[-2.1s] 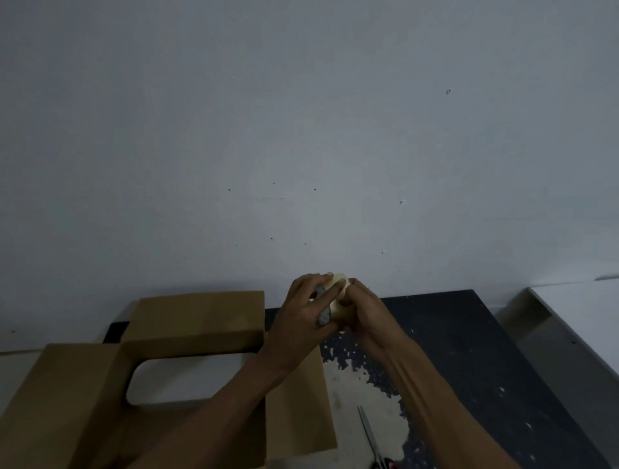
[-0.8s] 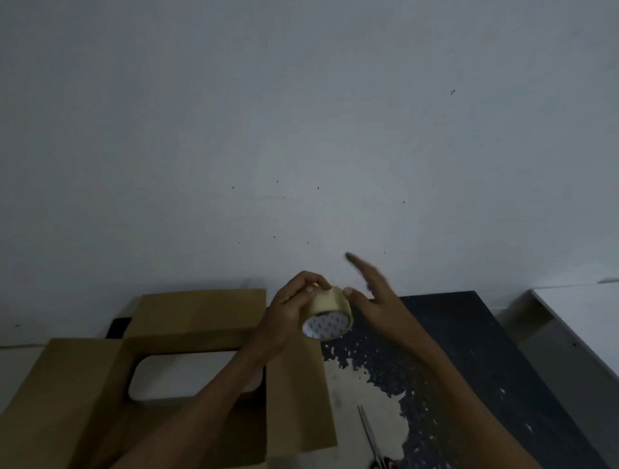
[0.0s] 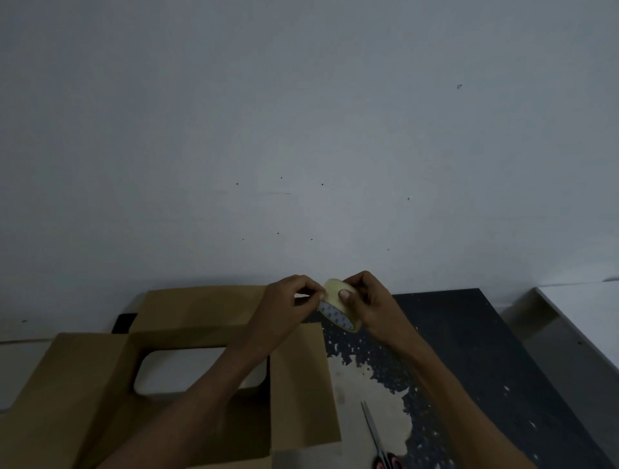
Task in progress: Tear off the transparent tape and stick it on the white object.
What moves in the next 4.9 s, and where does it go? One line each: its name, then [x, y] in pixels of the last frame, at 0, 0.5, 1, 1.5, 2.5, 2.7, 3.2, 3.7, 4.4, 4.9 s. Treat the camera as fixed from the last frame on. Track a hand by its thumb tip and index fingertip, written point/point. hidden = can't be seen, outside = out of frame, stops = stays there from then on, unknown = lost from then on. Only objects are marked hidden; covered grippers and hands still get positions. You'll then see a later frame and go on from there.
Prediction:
roll of transparent tape: [340, 306] [344, 303] [345, 305] [346, 307] [336, 313] [338, 313] [341, 313] [354, 303] [373, 291] [370, 296]
left hand: [320, 293]/[322, 291] [323, 296]/[323, 296] [325, 304]/[321, 302] [332, 297]/[331, 292] [311, 285]/[313, 288] [319, 281]/[321, 287] [337, 287]/[332, 285] [340, 266]/[338, 270] [342, 266]/[342, 269] [325, 292]/[335, 297]
right hand: [342, 288]/[343, 290] [341, 291]/[345, 290] [342, 294]/[345, 294] [344, 292]/[348, 293] [339, 305]/[340, 304] [347, 300]/[346, 301] [347, 300]/[346, 301] [363, 322]/[362, 309] [386, 287]/[380, 269] [384, 304]/[376, 277]

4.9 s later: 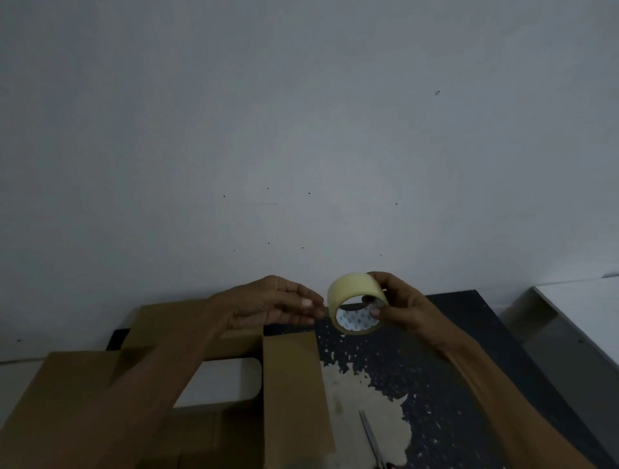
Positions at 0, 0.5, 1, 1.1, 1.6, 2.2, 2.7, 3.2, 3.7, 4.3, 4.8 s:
roll of transparent tape: [357, 304] [347, 317] [371, 341] [367, 342] [390, 361] [392, 370] [414, 387] [415, 391] [396, 397] [410, 384] [408, 385]
strip of transparent tape: hidden hidden [336, 309] [336, 306] [345, 317] [345, 317] [356, 324] [359, 331] [361, 336] [395, 327] [402, 326]
left hand: [311, 302]/[322, 306] [317, 298]/[314, 295] [322, 281]/[322, 287] [320, 277]/[320, 284] [315, 281]/[315, 288] [310, 276]/[310, 281] [313, 274]/[313, 280] [315, 282]/[315, 288] [349, 291]/[345, 298] [398, 283]/[391, 293] [403, 279]/[396, 288]
right hand: [371, 311]/[363, 284] [354, 321]/[358, 317] [371, 336]/[375, 345] [378, 336]/[380, 348] [392, 345]/[393, 360] [398, 357]/[402, 373] [417, 370]/[425, 391] [417, 374]/[425, 394] [401, 382]/[402, 395] [409, 425]/[403, 422] outside

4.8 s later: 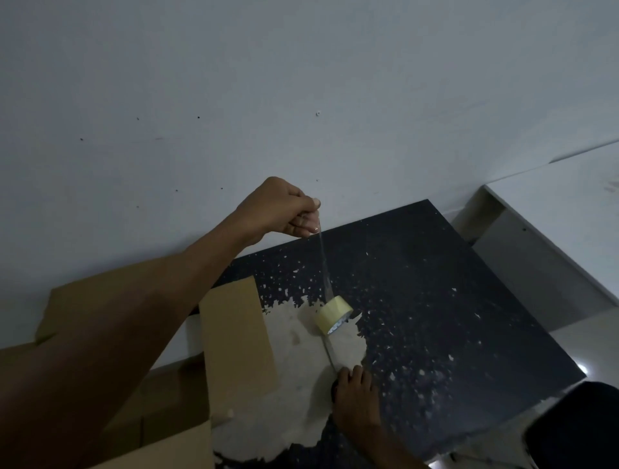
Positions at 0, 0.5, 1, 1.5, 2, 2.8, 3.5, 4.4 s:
roll of transparent tape: [334, 315] [330, 314] [328, 315] [323, 315] [320, 314] stops
scissors with red and black handles: [338, 372] [332, 366] [364, 338] [343, 314] stops
left hand: [318, 203]/[314, 215] [320, 200]/[316, 212] [319, 201]/[315, 213] [316, 203]/[314, 213] [314, 203]/[312, 216] [310, 205]/[308, 217] [302, 206]/[301, 217] [304, 207]/[304, 219]
right hand: [341, 415]/[346, 403] [335, 382]/[333, 375] [359, 361]/[367, 338] [340, 329]/[349, 307] [341, 326]/[348, 309] [340, 327]/[344, 316] [342, 328]/[345, 318] [342, 327]/[350, 320]

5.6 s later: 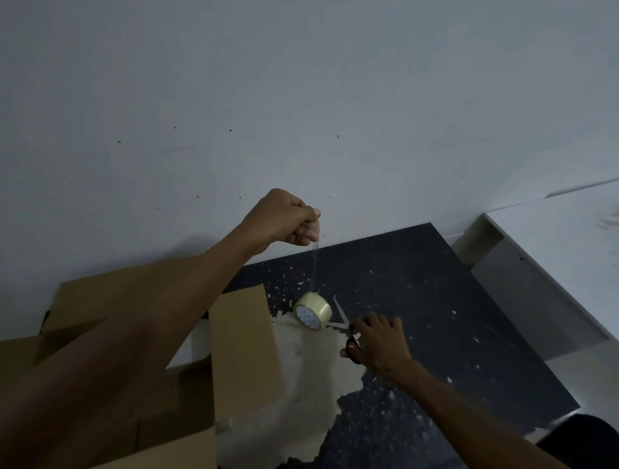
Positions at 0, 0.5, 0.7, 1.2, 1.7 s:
roll of transparent tape: [312, 311] [316, 331] stops
scissors with red and black handles: [347, 326] [337, 376] [336, 379] stops
strip of transparent tape: [315, 256] [312, 246] [309, 243] [308, 234] [260, 257]
left hand: [317, 213]/[314, 225] [310, 195]/[308, 206] [306, 192]/[305, 204] [297, 171]/[295, 186] [198, 203]/[202, 217]
right hand: [342, 350]/[354, 326] [347, 430]/[350, 392] [341, 391]/[343, 370] [318, 278]/[297, 288] [308, 290]/[300, 286]

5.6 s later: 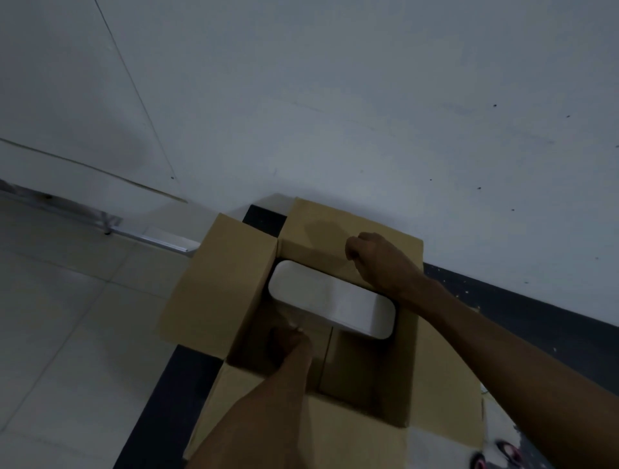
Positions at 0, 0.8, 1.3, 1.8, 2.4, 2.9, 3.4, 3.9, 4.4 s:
strip of transparent tape: [322, 295] [329, 290] [329, 290] [332, 281] [332, 283] [329, 290] [325, 295] [321, 295] [320, 295]
left hand: [298, 331]/[276, 333] [315, 324]/[317, 322] [299, 317]/[309, 320] [327, 294]/[334, 293] [327, 285]/[337, 286] [324, 273]/[333, 276] [329, 269]/[334, 274] [329, 263]/[338, 265] [317, 291]/[326, 280]
right hand: [362, 256]/[353, 257] [362, 261]/[347, 256] [356, 266]/[339, 254] [358, 260]/[337, 254] [353, 272]/[333, 253] [345, 277]/[333, 255] [337, 297]/[330, 295] [355, 278]/[345, 270] [338, 304]/[331, 285]

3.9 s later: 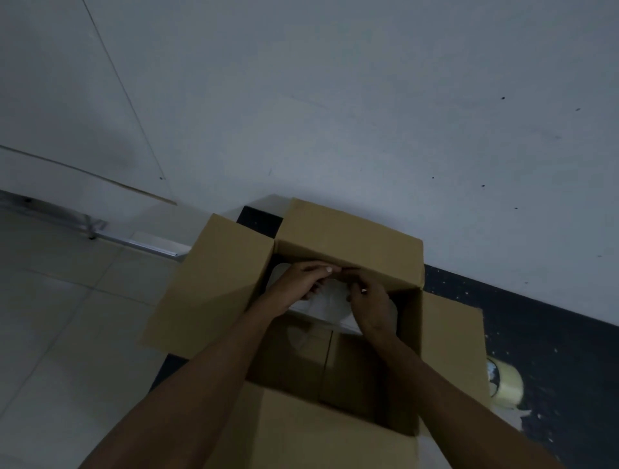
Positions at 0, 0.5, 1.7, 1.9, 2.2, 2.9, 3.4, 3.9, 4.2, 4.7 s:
left hand: [329, 266]/[339, 268] [317, 296]/[326, 284] [315, 319]/[320, 283] [311, 325]/[309, 321] [302, 331]/[305, 330] [307, 325]/[308, 306] [302, 315]/[313, 290] [319, 287]/[331, 274] [315, 282]/[328, 271] [317, 282]/[328, 269]
right hand: [357, 281]/[346, 272] [339, 309]/[331, 289] [333, 336]/[333, 298] [344, 347]/[349, 313] [350, 332]/[350, 300] [352, 339]/[349, 301] [361, 335]/[351, 297] [345, 303]/[339, 277] [347, 300]/[339, 276] [354, 289]/[344, 276]

